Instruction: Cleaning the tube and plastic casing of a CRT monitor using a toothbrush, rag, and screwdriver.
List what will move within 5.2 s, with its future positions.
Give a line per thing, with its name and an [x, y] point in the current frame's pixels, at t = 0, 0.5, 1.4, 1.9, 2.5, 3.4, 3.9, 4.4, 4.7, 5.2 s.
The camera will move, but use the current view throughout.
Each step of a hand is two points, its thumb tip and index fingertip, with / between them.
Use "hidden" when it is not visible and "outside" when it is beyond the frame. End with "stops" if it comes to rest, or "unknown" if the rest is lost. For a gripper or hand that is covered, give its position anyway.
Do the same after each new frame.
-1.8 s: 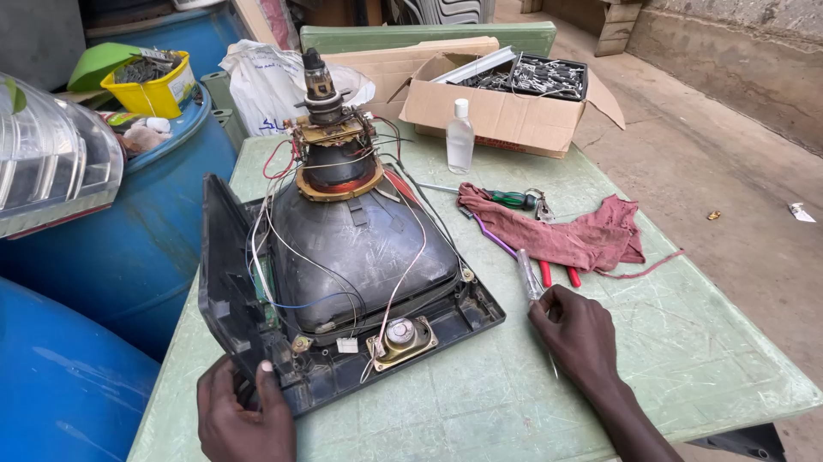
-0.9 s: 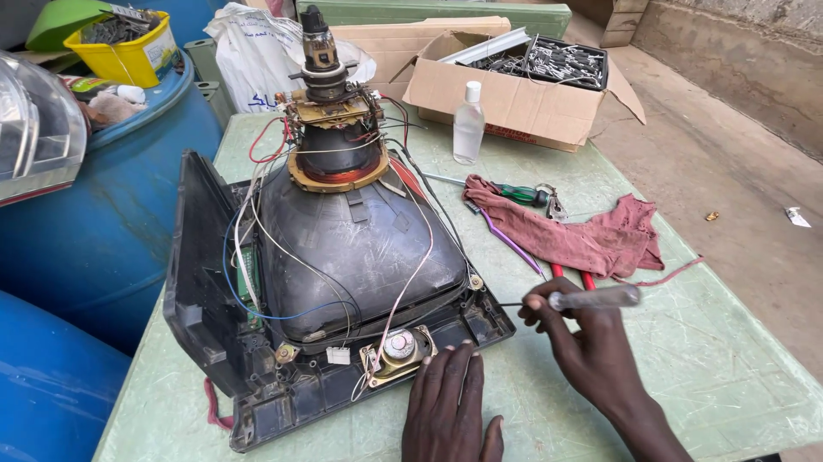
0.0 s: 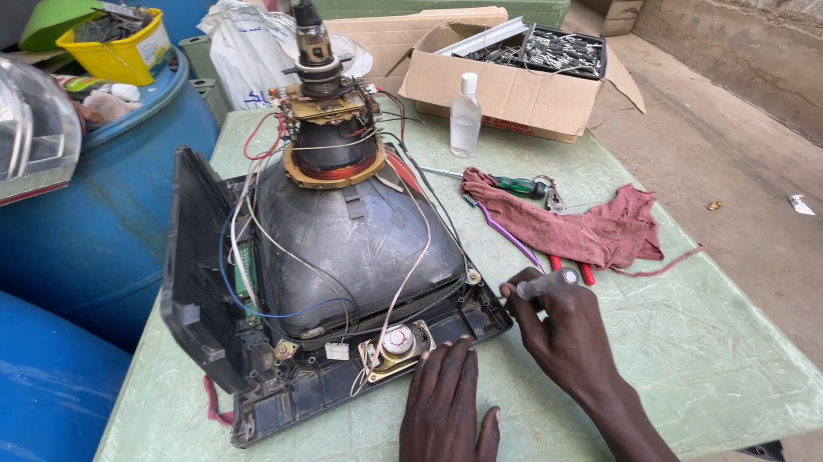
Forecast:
clear-handled screwdriver: [530, 290] [600, 259] [534, 276] [538, 256] [479, 285] stops
purple toothbrush: [504, 232] [504, 232] [504, 232] [504, 232] [501, 230] [543, 333] [534, 341] [562, 304] [558, 328] [547, 319]
right hand: [511, 292]/[507, 291] [556, 255]/[545, 274] [505, 281]/[510, 299] [525, 264]/[547, 278] [520, 243]/[521, 226] [577, 366]/[554, 334] [573, 370]/[547, 342] [568, 345]/[545, 314] [565, 329]/[569, 317] [554, 329]/[548, 304]

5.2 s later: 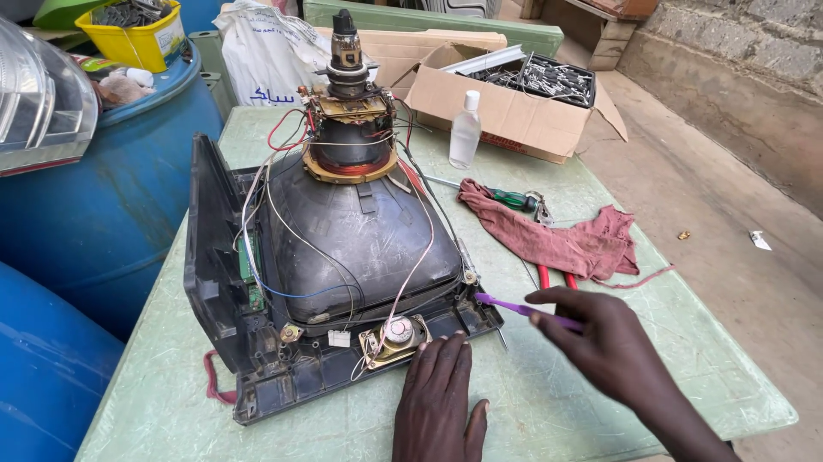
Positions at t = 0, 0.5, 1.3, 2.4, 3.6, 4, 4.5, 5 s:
purple toothbrush: [530, 313] [552, 283] [497, 239] [518, 256] [523, 279] [537, 283] [570, 273] [578, 270]
right hand: [535, 324]/[531, 303] [554, 287]/[543, 273] [495, 232]/[495, 236] [534, 269]/[495, 269] [522, 273]/[516, 278] [532, 266]/[540, 284] [578, 259]/[569, 269] [562, 274]/[549, 275]

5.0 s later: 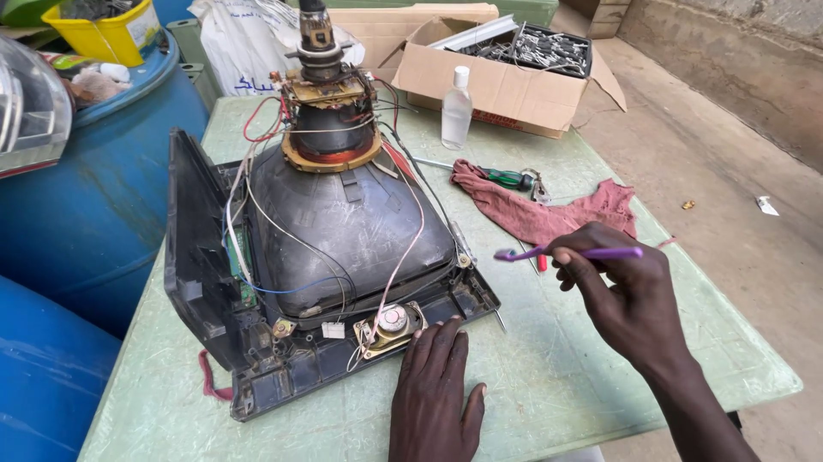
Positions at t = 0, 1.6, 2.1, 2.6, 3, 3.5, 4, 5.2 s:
purple toothbrush: [568, 253] [604, 305] [598, 304] [591, 306] [518, 289] [502, 287] [526, 299] [514, 284]
right hand: [553, 257]/[541, 258] [632, 300]/[597, 299] [627, 299]/[591, 298] [599, 301]/[582, 297] [524, 287]/[513, 279] [489, 298]/[481, 293] [514, 293]/[509, 287] [503, 275]/[502, 279]

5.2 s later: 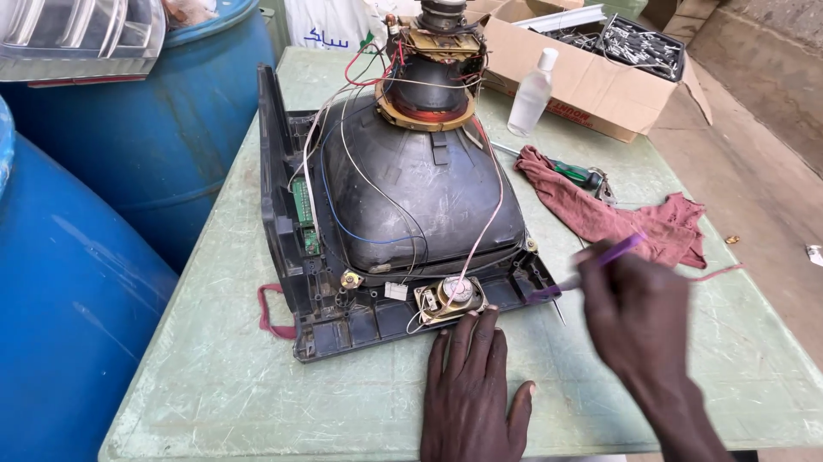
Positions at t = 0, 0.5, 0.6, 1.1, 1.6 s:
purple toothbrush: [586, 269] [598, 268] [595, 269] [593, 262] [652, 245]
right hand: [578, 258]/[573, 263] [599, 261]/[593, 257] [587, 264]/[584, 258] [588, 244]/[585, 251] [629, 234]/[618, 249]

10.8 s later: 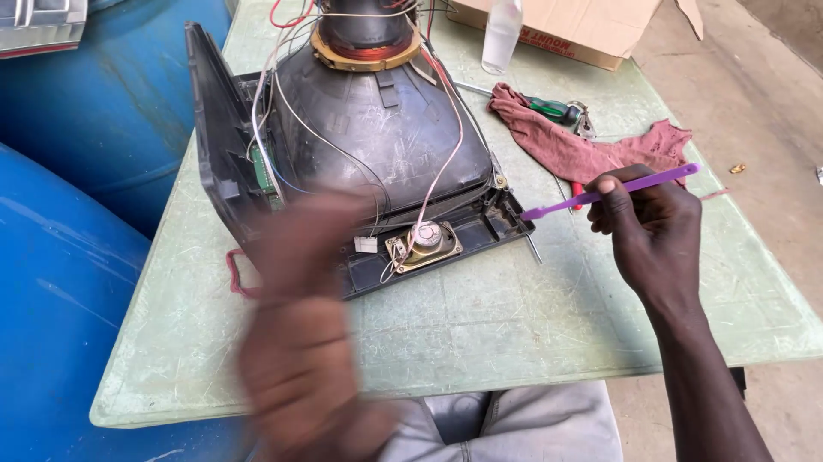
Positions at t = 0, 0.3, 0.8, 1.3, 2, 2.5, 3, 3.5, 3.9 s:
purple toothbrush: [610, 191] [601, 187] [579, 185] [583, 205] [553, 238] [570, 242] [553, 232] [520, 201] [561, 205]
right hand: [599, 180]/[589, 188] [580, 182]/[573, 185] [584, 168]/[579, 181] [578, 199]/[575, 193] [542, 248]/[541, 234] [564, 248]/[561, 231] [546, 238]/[545, 220] [517, 206]/[514, 194] [553, 210]/[546, 197]

